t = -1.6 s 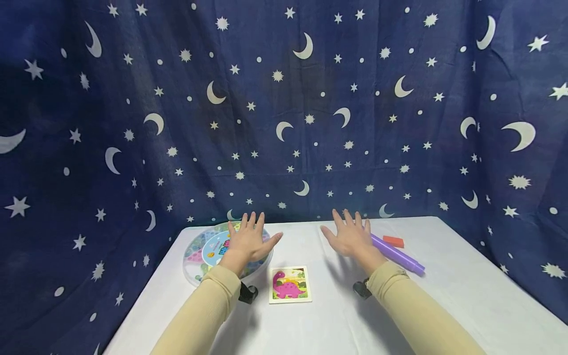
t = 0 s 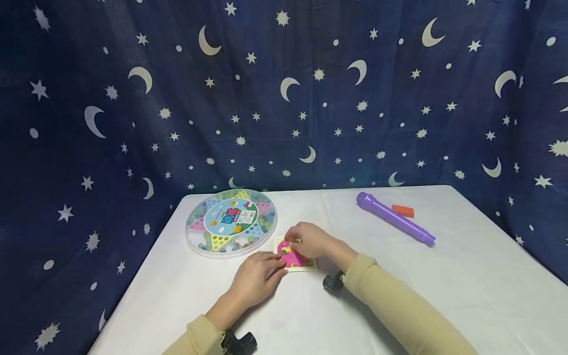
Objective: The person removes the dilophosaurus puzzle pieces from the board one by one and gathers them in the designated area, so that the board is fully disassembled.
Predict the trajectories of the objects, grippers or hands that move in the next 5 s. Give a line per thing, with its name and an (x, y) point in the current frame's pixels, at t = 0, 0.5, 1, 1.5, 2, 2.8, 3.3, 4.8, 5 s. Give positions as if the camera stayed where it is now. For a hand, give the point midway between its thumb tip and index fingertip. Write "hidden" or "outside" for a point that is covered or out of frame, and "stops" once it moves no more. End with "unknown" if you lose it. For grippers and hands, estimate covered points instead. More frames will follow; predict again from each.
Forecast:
puzzle piece with pink dinosaur head: (283, 246) (283, 245) (284, 243) (283, 244) (283, 243) (314, 234) (318, 233) hidden hidden
right hand: (289, 244) (286, 243) (289, 242) (288, 243) (286, 241) (317, 229) (323, 232) (297, 235) (293, 239)

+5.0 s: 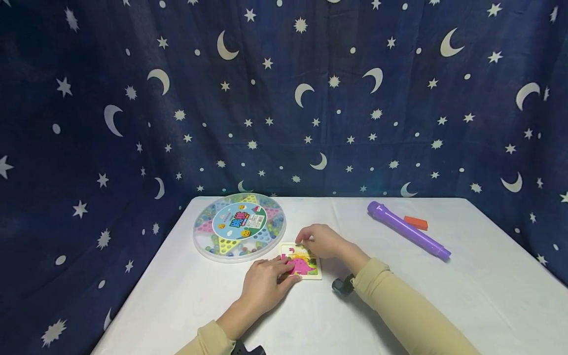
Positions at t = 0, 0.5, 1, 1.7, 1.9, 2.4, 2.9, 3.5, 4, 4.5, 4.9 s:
cream puzzle piece with pink spot: (297, 249) (298, 248) (297, 246) (298, 243) (310, 240) (336, 237) (347, 242) hidden hidden hidden hidden
right hand: (302, 246) (297, 252) (297, 249) (304, 245) (313, 238) (340, 235) (351, 242) (335, 238) (307, 248) stops

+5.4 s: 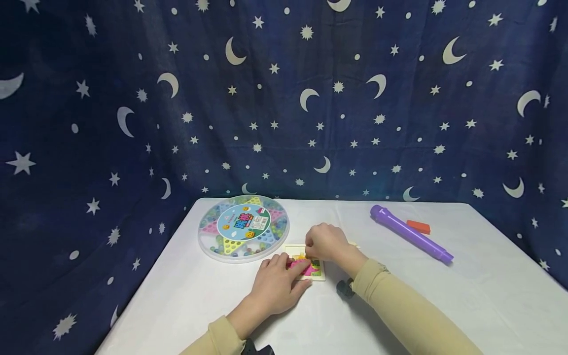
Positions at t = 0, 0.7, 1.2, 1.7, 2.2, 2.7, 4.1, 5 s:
dark green and cream corner puzzle piece: hidden (312, 249) (323, 247) (361, 247) (374, 248) stops
left hand: (311, 274) (312, 274) (310, 273) (302, 274) (298, 275) (295, 279) stops
right hand: (311, 254) (313, 250) (326, 244) (362, 243) (377, 245) (379, 247) (297, 257) (296, 259)

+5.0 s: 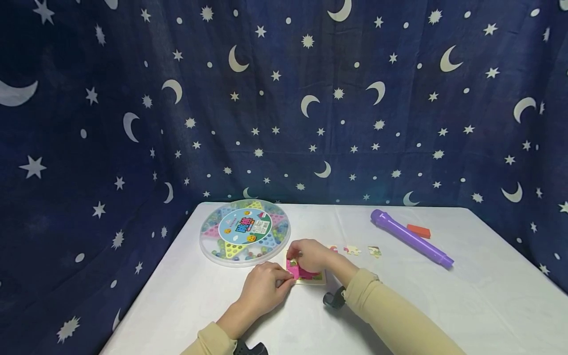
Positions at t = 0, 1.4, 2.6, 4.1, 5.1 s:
pink and green edge puzzle piece: (292, 264) (311, 254) (334, 265) hidden hidden
left hand: (296, 282) (299, 282) (301, 284) (306, 287) (306, 287)
right hand: (297, 263) (313, 254) (337, 264) (309, 265) (304, 260)

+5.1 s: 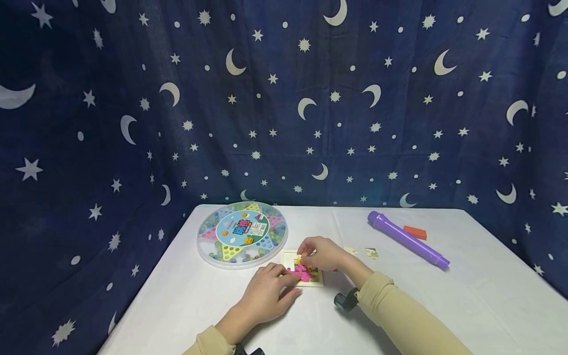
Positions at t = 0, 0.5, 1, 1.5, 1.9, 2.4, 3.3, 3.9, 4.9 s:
pink and yellow cross-shaped puzzle piece: (301, 264) (307, 262) (330, 262) (347, 265) (354, 268) (354, 268) hidden hidden hidden
right hand: (301, 261) (309, 257) (332, 257) (349, 260) (356, 264) (357, 265) (317, 262) (313, 267) (313, 266)

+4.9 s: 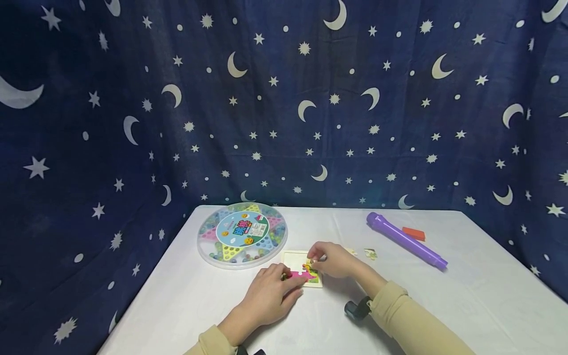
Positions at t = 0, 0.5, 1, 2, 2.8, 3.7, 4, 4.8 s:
yellow and green puzzle piece with tail: (310, 265) (313, 263) (331, 260) (370, 269) hidden (375, 270) stops
left hand: (306, 289) (306, 289) (306, 289) (306, 289) (298, 284) (288, 279) stops
right hand: (313, 266) (316, 264) (334, 259) (376, 266) (358, 265) (296, 274) stops

